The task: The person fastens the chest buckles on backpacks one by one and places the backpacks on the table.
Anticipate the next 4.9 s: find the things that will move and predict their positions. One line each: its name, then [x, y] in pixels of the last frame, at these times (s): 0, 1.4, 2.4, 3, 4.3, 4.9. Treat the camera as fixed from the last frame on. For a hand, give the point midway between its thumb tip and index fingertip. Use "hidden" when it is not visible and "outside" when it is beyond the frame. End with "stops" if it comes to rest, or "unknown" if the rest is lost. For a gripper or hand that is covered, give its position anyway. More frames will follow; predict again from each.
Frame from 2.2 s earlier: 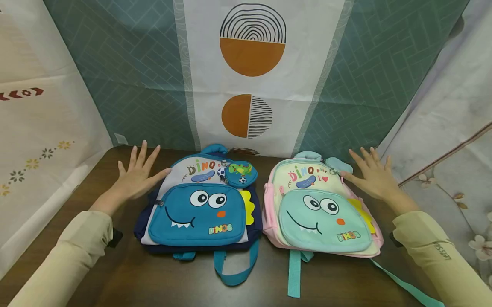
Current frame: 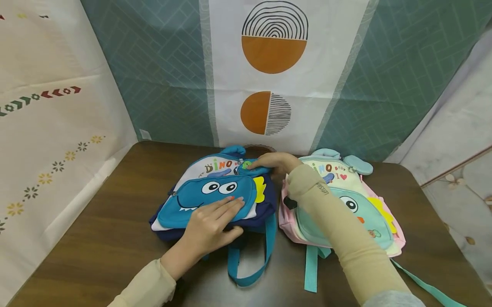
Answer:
navy and teal dinosaur backpack: [215, 194] [216, 178] [218, 187] [226, 187] [226, 193] [226, 193]
left hand: [241, 213] [212, 198] [166, 179] [181, 171] [251, 176] [294, 187]
right hand: [248, 168] [191, 154] [269, 165] [267, 177] [290, 199] [316, 245]

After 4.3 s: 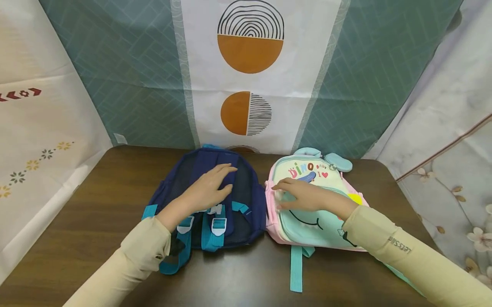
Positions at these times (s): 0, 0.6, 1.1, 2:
left hand: [232, 179] [276, 187] [275, 189] unknown
right hand: [272, 199] [298, 245] [298, 233] unknown

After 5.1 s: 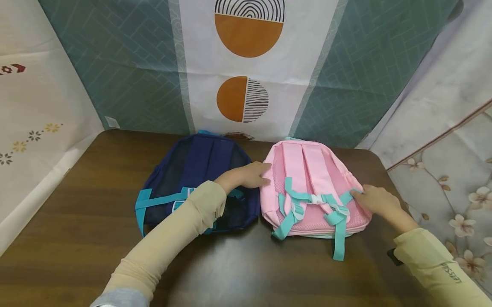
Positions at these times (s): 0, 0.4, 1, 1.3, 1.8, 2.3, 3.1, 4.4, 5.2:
left hand: [268, 173] [234, 178] [197, 193] [197, 194] [195, 194] [194, 190] [191, 183] [194, 185] [209, 182]
right hand: [356, 190] [331, 174] [239, 175] [214, 190] [210, 196] [198, 192] [201, 188] [199, 189] [214, 191]

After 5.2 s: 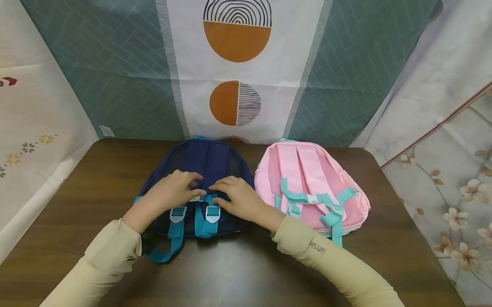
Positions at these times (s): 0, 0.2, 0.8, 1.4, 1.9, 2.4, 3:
left hand: [203, 186] [233, 174] [299, 179] [309, 199] [305, 191] [307, 189] unknown
right hand: [209, 195] [227, 196] [291, 201] [315, 201] [320, 200] [318, 197] unknown

